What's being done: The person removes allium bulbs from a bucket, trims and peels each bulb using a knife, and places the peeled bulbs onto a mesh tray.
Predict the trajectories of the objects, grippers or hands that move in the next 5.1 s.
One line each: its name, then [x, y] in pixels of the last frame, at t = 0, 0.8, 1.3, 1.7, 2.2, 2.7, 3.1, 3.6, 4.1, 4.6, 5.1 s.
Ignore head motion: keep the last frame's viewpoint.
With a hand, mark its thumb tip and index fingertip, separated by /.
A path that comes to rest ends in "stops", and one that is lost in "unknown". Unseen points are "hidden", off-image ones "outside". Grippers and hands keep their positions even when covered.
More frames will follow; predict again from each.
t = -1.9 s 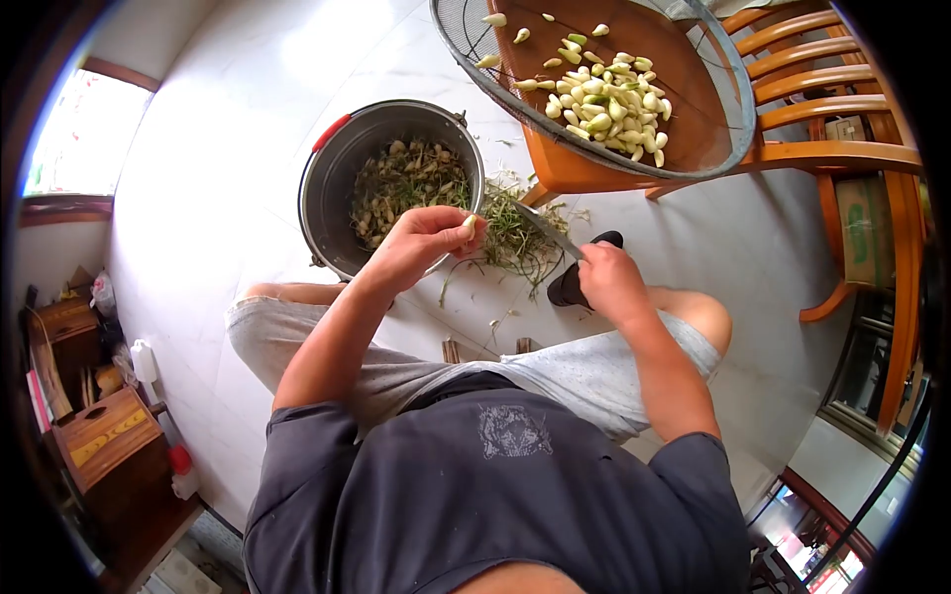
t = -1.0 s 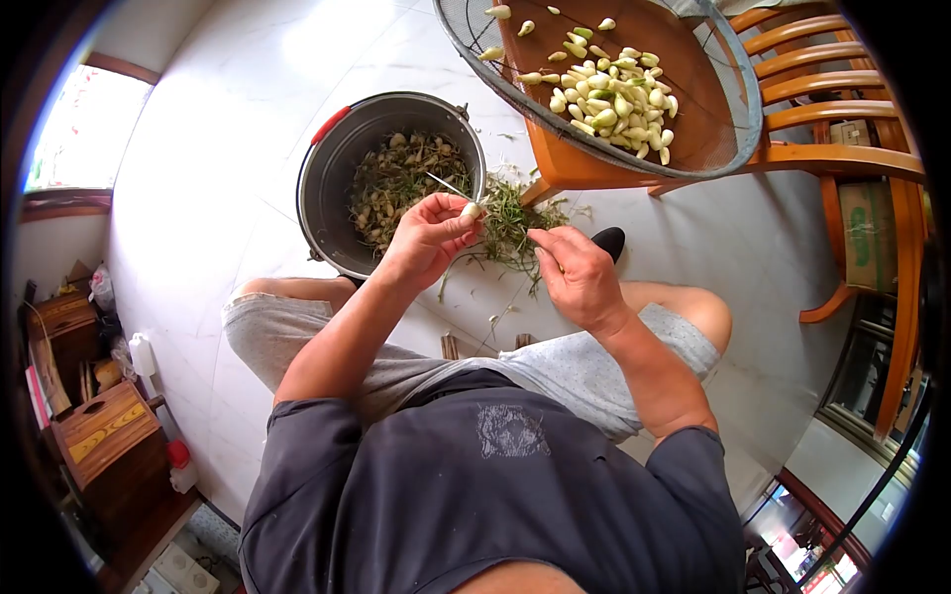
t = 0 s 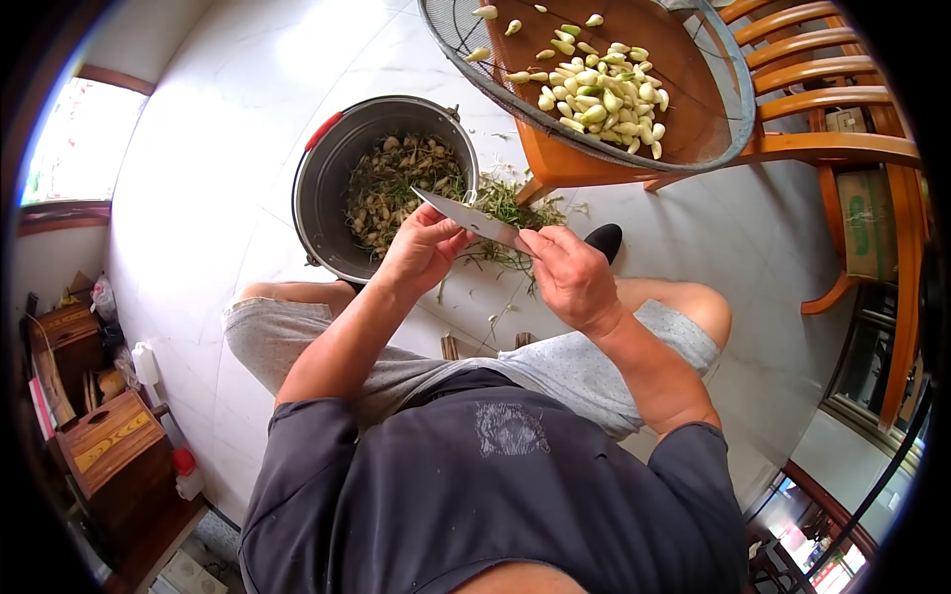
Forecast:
kitchen knife: [498, 230] [545, 231] [547, 239] [522, 233] [522, 238] [515, 220] [492, 228] [498, 235] stops
small allium bulb: hidden hidden hidden hidden [367, 136] [418, 205] [448, 213] hidden hidden hidden hidden
left hand: [454, 214]/[458, 206] [468, 211]/[474, 204] [408, 95]/[404, 111] [394, 139]/[388, 143] [373, 130]/[368, 129] [408, 194]/[416, 190] [449, 216]/[451, 208] [475, 227]/[468, 216] [471, 226]/[467, 214] [467, 225]/[460, 206] [470, 230]/[465, 215]
right hand: [540, 258]/[527, 234] [571, 251]/[564, 244] [571, 263]/[566, 252] [550, 253]/[544, 241] [550, 255]/[542, 245] [540, 247]/[537, 231] [532, 256]/[521, 236] [537, 260]/[526, 238] [538, 259]/[528, 238] [535, 259]/[528, 239] [544, 264]/[532, 240]

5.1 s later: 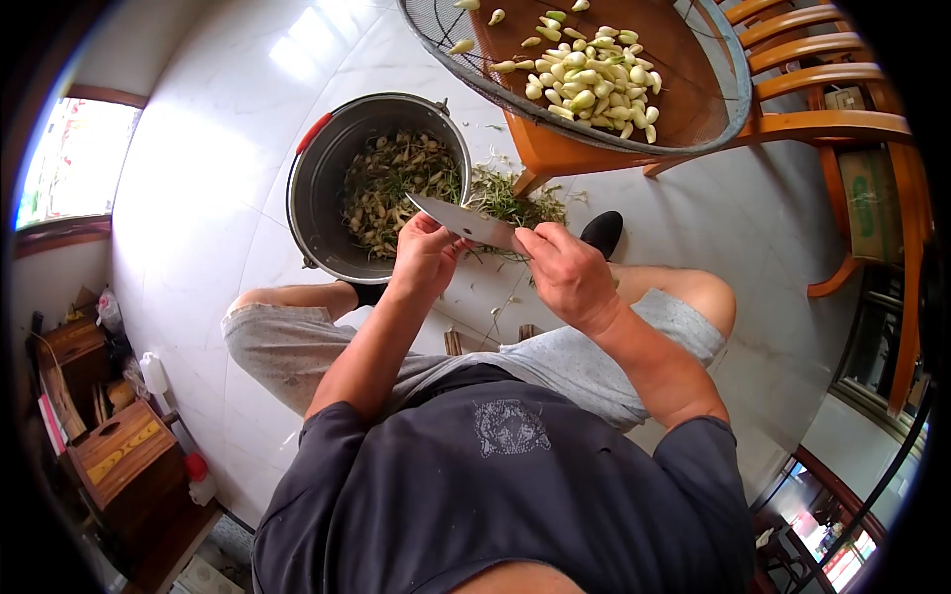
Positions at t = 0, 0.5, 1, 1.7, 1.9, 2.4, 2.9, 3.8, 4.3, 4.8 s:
kitchen knife: [493, 233] [559, 221] [544, 216] [522, 221] [522, 221] [554, 238] [547, 234] [519, 241] [509, 215] [496, 217]
small allium bulb: hidden [478, 213] [470, 208] [467, 202] [466, 202] [465, 180] hidden hidden hidden hidden
small allium bulb: hidden hidden hidden hidden hidden hidden hidden hidden [361, 176] [420, 195]
left hand: [461, 224]/[455, 210] [465, 211]/[478, 188] [467, 202]/[480, 189] [463, 203]/[463, 193] [463, 205]/[465, 192] [454, 182]/[466, 176] [392, 63]/[393, 71] [363, 170]/[363, 169] [352, 182]/[360, 172] [407, 203]/[416, 191]
right hand: [538, 256]/[524, 232] [578, 246]/[577, 241] [564, 242]/[568, 238] [552, 250]/[543, 234] [553, 250]/[543, 234] [579, 263]/[578, 263] [574, 261]/[573, 256] [549, 259]/[543, 249] [537, 241]/[532, 226] [526, 241]/[515, 224]

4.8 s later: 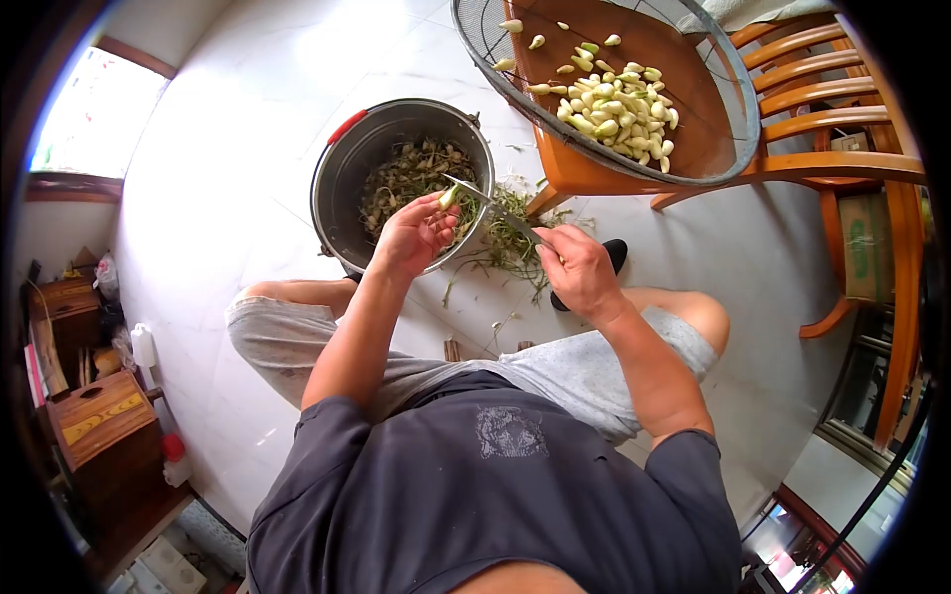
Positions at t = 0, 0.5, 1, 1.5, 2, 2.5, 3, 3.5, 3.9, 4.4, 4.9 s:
kitchen knife: [520, 224] [496, 221] [506, 228] [577, 249] [544, 232] [520, 239] [523, 243] [577, 253] [568, 242] [576, 241] [576, 234]
small allium bulb: [447, 198] [454, 212] [471, 213] [488, 215] [479, 213] [487, 219] [496, 226] [505, 233] [540, 147] hidden hidden
left hand: [435, 203]/[444, 193] [449, 212]/[451, 209] [461, 214]/[470, 215] [491, 220]/[493, 211] [484, 220]/[492, 213] [494, 223]/[504, 229] [495, 232]/[504, 237] [507, 236]/[513, 240] [552, 155]/[551, 158] [566, 124]/[585, 132] [472, 237]/[460, 243]
right hand: [546, 249]/[537, 232] [527, 245]/[515, 225] [541, 254]/[528, 233] [596, 274]/[596, 271] [564, 255]/[559, 240] [559, 261]/[549, 244] [560, 264]/[552, 248] [598, 275]/[595, 272] [588, 265]/[587, 259] [597, 265]/[600, 265] [591, 258]/[596, 255]

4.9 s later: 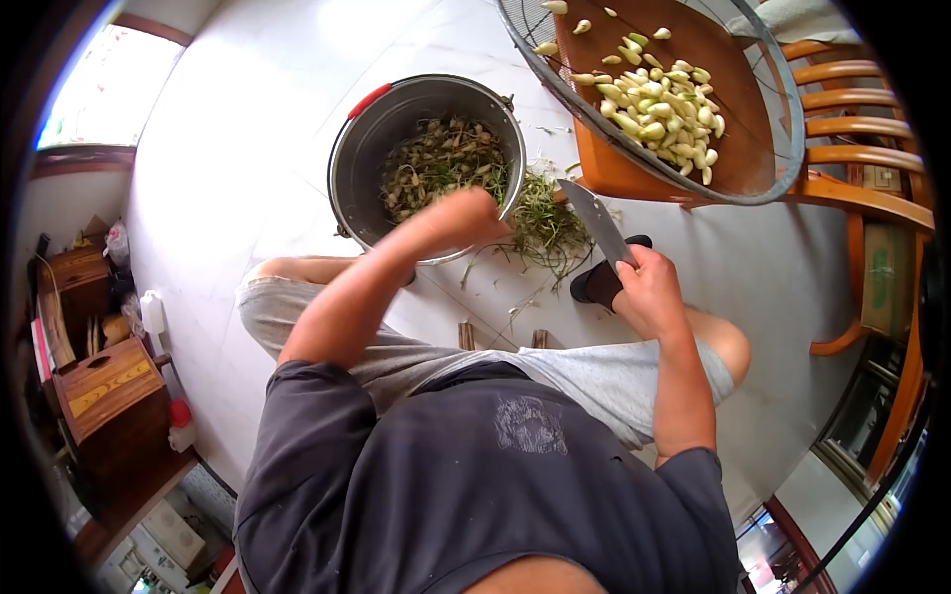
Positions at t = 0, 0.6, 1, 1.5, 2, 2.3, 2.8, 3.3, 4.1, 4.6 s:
kitchen knife: [609, 238] [588, 229] [567, 224] [551, 248] [596, 251] [601, 243] [581, 233] [565, 246] [606, 249] [586, 253]
small allium bulb: hidden hidden [454, 182] [490, 204] [527, 229] [525, 218] [523, 204] [529, 208] [539, 215] hidden
left hand: [500, 230]/[487, 234] [414, 180]/[408, 182] [466, 187]/[466, 198] [525, 243]/[521, 235] [525, 241]/[523, 235] [532, 221]/[533, 214] [518, 204]/[518, 203] [526, 219]/[521, 213] [533, 215]/[532, 211] [645, 136]/[635, 113]
right hand: [621, 265]/[627, 262] [608, 259]/[609, 253] [594, 256]/[586, 235] [588, 277]/[582, 258] [618, 278]/[615, 274] [621, 271]/[617, 262] [607, 268]/[602, 249] [602, 276]/[594, 252] [623, 276]/[618, 273] [609, 280]/[607, 271]

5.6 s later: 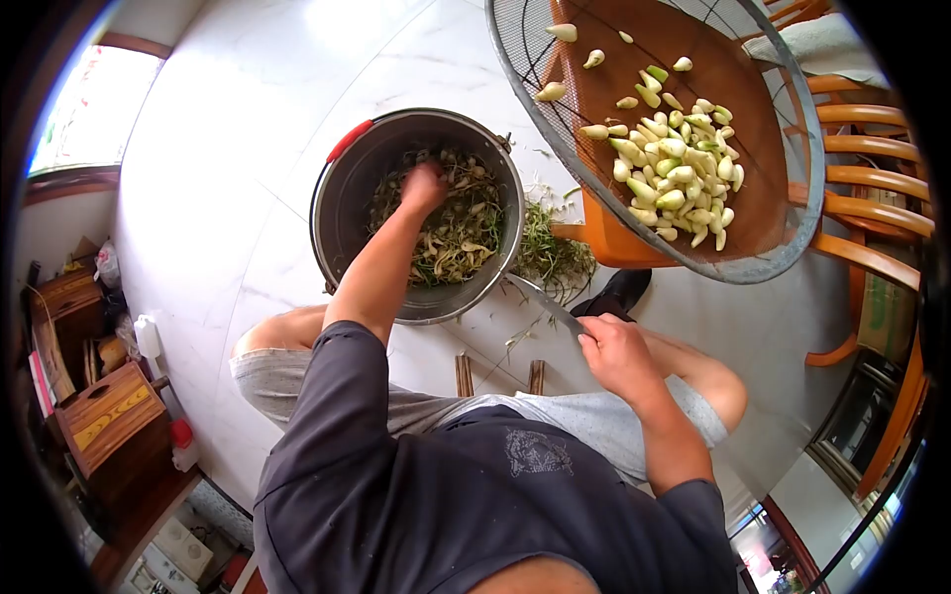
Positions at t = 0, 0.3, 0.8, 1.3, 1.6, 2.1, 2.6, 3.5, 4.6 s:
kitchen knife: [562, 313] [568, 310] [544, 338] [560, 344] [561, 340] [605, 314] [591, 327] [604, 320] [572, 320]
small allium bulb: hidden [424, 173] hidden hidden hidden [528, 308] [527, 300] [540, 314] hidden
left hand: [444, 181]/[438, 173] [425, 181]/[424, 172] [517, 311]/[511, 298] [529, 312]/[521, 302] [530, 310]/[525, 297] [532, 318]/[532, 297] [531, 308]/[536, 294] [542, 322]/[545, 311] [442, 256]/[446, 246]
right hand: [586, 339]/[581, 324] [593, 339]/[588, 324] [581, 364]/[577, 346] [594, 366]/[591, 351] [594, 365]/[594, 349] [623, 345]/[619, 333] [612, 356]/[609, 339] [622, 350]/[621, 340] [596, 345]/[594, 335]

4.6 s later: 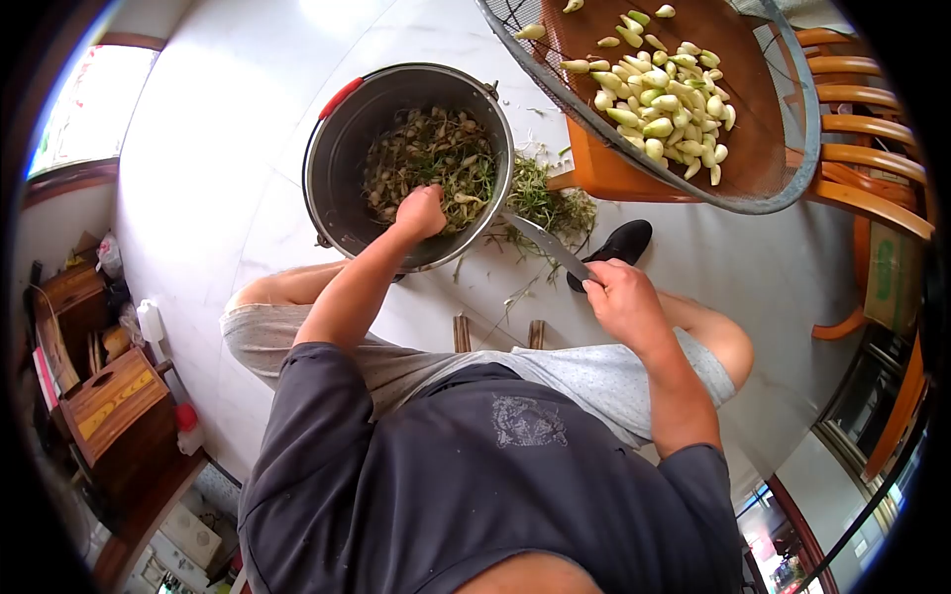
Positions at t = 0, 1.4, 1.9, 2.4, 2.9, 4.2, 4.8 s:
kitchen knife: [565, 257] [573, 266] [577, 247] [606, 238] [546, 264] [589, 242] [591, 249]
small allium bulb: hidden [531, 239] [572, 264] [538, 246] [524, 250] [509, 224] [506, 224]
left hand: [435, 208]/[439, 199] [542, 252]/[534, 245] [559, 283]/[559, 260] [533, 257]/[528, 241] [517, 246]/[508, 241] [512, 229]/[514, 225] [505, 224]/[509, 213]
right hand: [591, 283]/[588, 274] [566, 280]/[567, 281] [563, 279]/[567, 273] [602, 265]/[598, 264] [581, 294]/[575, 277] [610, 275]/[608, 265] [609, 282]/[608, 267]

